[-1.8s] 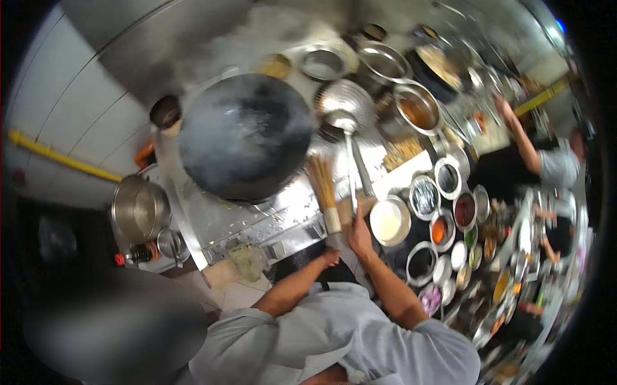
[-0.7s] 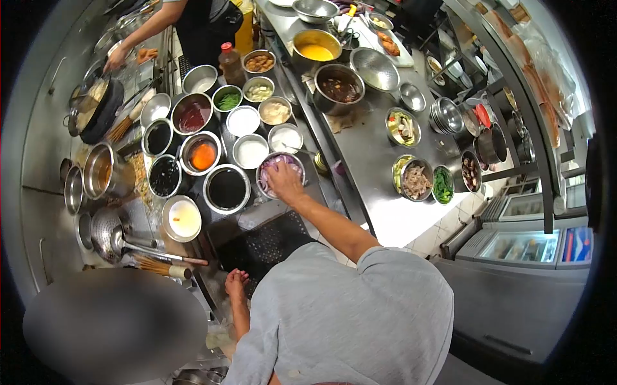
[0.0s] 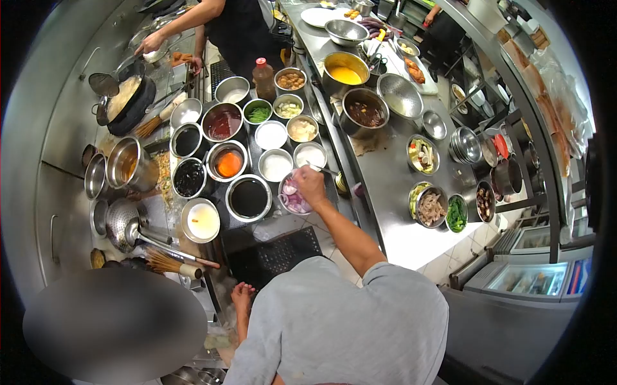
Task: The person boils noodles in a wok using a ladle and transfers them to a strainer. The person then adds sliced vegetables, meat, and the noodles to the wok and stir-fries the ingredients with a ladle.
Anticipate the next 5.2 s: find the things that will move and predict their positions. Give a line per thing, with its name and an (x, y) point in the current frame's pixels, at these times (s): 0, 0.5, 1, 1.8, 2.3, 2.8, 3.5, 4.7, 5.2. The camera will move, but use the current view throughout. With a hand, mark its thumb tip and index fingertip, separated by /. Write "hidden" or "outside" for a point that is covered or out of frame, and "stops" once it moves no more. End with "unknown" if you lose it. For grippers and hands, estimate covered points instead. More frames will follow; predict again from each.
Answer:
handful of red onion slices: (301, 177) (257, 179) (133, 284) (135, 306) (135, 306) (135, 306) (135, 306) hidden hidden
steel bowl for sliced meat: (431, 207) (431, 207) (431, 207) (431, 207) (431, 204) (463, 218) (138, 264) (120, 274) (148, 273)
steel bowl for cabbage, carrot and noodles: (416, 197) (416, 197) (416, 197) (416, 197) (416, 197) (425, 203) (191, 318) (117, 313) (95, 323)
left hand: (245, 284)/(244, 281) (229, 300)/(227, 297) (220, 328)/(221, 326) (244, 279)/(246, 276) (374, 213)/(372, 210) (415, 207)/(412, 206) (191, 336)/(192, 341) (120, 327)/(119, 326) (102, 332)/(103, 334)
right hand: (296, 171)/(299, 174) (227, 166)/(226, 172) (112, 304)/(112, 301) (345, 222)/(339, 228) (436, 218)/(436, 221) (464, 238)/(463, 242) (147, 261)/(154, 259) (127, 279)/(132, 279) (155, 280)/(160, 280)

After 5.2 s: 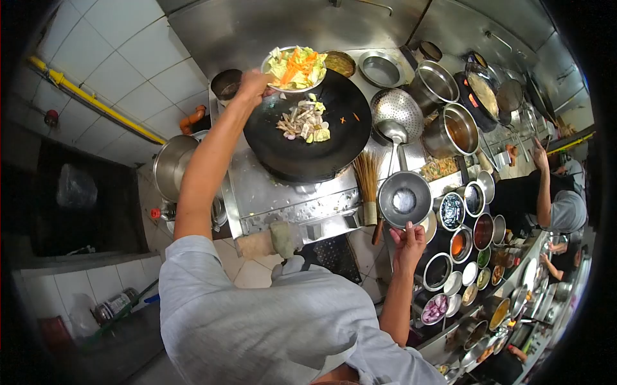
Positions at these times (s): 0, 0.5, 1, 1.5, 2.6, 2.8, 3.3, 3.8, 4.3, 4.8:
steel bowl for sliced meat: (404, 199) (329, 105) (321, 116) (306, 117) (421, 200) (425, 210) (423, 220) (436, 237) (456, 279) (429, 357)
steel bowl for cabbage, carrot and noodles: (294, 69) (235, 86) (203, 115) (206, 117) (279, 77) (290, 80) (291, 99) (306, 81) (402, 160) (434, 356)
left hand: (275, 76)/(271, 76) (216, 97)/(213, 99) (187, 129)/(181, 132) (187, 133)/(185, 133) (251, 78)/(244, 82) (262, 79)/(256, 81) (277, 88)/(279, 82) (287, 84)/(286, 81) (352, 134)/(348, 133) (445, 336)/(445, 325)
right hand: (411, 223)/(411, 228) (347, 121)/(349, 117) (350, 137)/(346, 129) (330, 133)/(328, 129) (427, 225)/(425, 231) (428, 234)/(427, 240) (427, 243)/(425, 248) (436, 258)/(434, 262) (440, 289)/(437, 292) (410, 358)/(411, 355)

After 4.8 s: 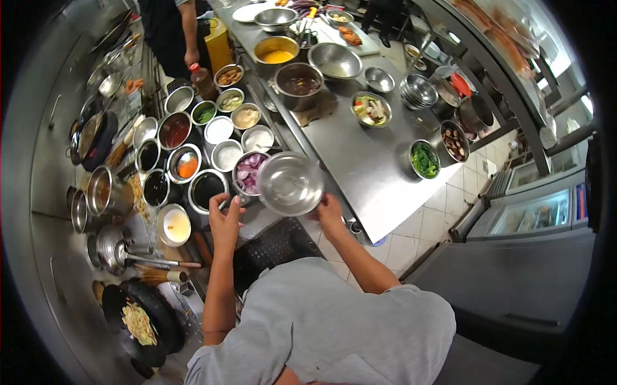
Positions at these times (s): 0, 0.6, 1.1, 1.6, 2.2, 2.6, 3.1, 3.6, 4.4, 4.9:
long-handled metal ladle: (154, 260) (154, 260) (149, 254) (134, 243) (184, 198) (178, 200) (129, 280) (130, 311) (132, 315) (127, 317)
steel bowl for sliced meat: (293, 188) (380, 163) (380, 163) (380, 163) (380, 163) (380, 163) hidden hidden hidden hidden
steel bowl for cabbage, carrot and noodles: (289, 182) (376, 162) (376, 162) (376, 162) (376, 162) (376, 162) hidden hidden hidden hidden
grey-green cloth: (217, 340) (217, 340) (217, 340) (194, 345) (165, 330) (166, 329) (164, 323) (163, 323) (175, 332) (191, 313)
left hand: (238, 198)/(230, 197) (203, 314)/(194, 320) (218, 335)/(221, 347) (187, 348)/(186, 341) (155, 337)/(159, 327) (157, 330)/(158, 326) (157, 325)/(158, 324) (156, 327)/(157, 327) (168, 334)/(168, 333) (182, 317)/(180, 316)
right hand: (314, 200)/(312, 196) (304, 206)/(303, 205) (187, 268)/(189, 258) (188, 281)/(187, 277) (217, 238)/(212, 213) (213, 235)/(209, 215) (177, 297)/(169, 282) (142, 299)/(130, 298) (136, 290)/(123, 299) (129, 292)/(117, 302)

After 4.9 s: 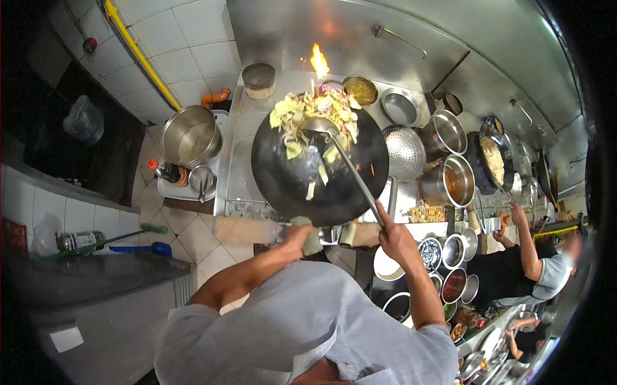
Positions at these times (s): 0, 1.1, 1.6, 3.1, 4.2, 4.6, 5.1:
long-handled metal ladle: (347, 162) (349, 166) (420, 120) (418, 114) stops
black wok: (320, 159) (318, 130) stops
grey-green cloth: (308, 236) (309, 187) (303, 192) (259, 222) stops
left hand: (311, 225)/(311, 219) (313, 178)/(312, 179) (298, 175)/(305, 181) (265, 228)/(251, 221) stops
right hand: (386, 232)/(383, 197) (355, 248)/(364, 223) (400, 171)/(415, 153) (431, 121)/(435, 126) (428, 123)/(415, 118) stops

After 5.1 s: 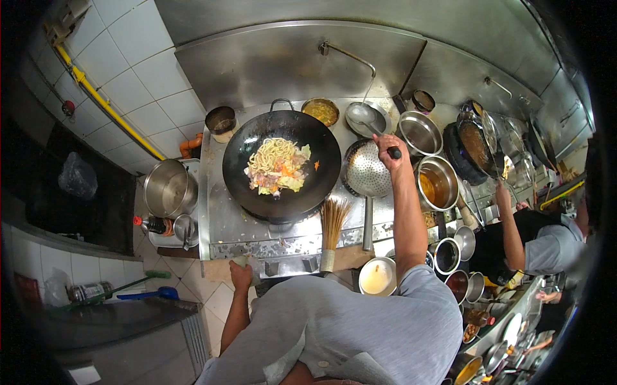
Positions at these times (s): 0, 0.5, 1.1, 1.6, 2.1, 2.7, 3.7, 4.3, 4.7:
long-handled metal ladle: (373, 129) (373, 128) (373, 127) (371, 131) (311, 164) (356, 122) (363, 133) stops
right hand: (386, 135)/(373, 132) (387, 135)/(377, 132) (388, 135)/(376, 132) (390, 142)/(376, 140) (348, 191)/(330, 188) (365, 147)/(358, 144) (379, 144)/(367, 141) stops

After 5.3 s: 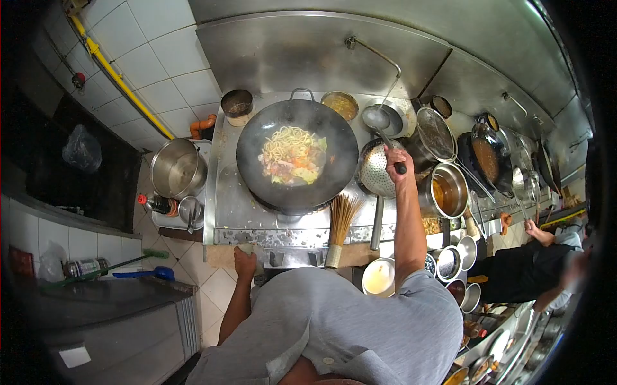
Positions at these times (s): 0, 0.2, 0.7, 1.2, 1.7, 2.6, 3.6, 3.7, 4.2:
long-handled metal ladle: (385, 138) (385, 137) (386, 137) (387, 138) (382, 143) (314, 159) (316, 190) (328, 178) (383, 137)
grey-green cloth: (247, 248) (247, 248) (247, 248) (247, 249) (248, 250) (292, 216) stops
left hand: (252, 254)/(239, 249) (252, 254)/(240, 249) (252, 254)/(239, 249) (252, 254)/(239, 249) (253, 254)/(239, 247) (277, 201)/(288, 205) (289, 202)/(292, 202) (290, 205)/(293, 204) (294, 205)/(296, 206)
right hand: (397, 149)/(387, 145) (398, 149)/(385, 144) (398, 148)/(386, 144) (400, 150)/(389, 146) (408, 171)/(394, 165) (337, 213)/(338, 191) (351, 257)/(350, 233) (342, 248)/(346, 223) (376, 198)/(386, 174)

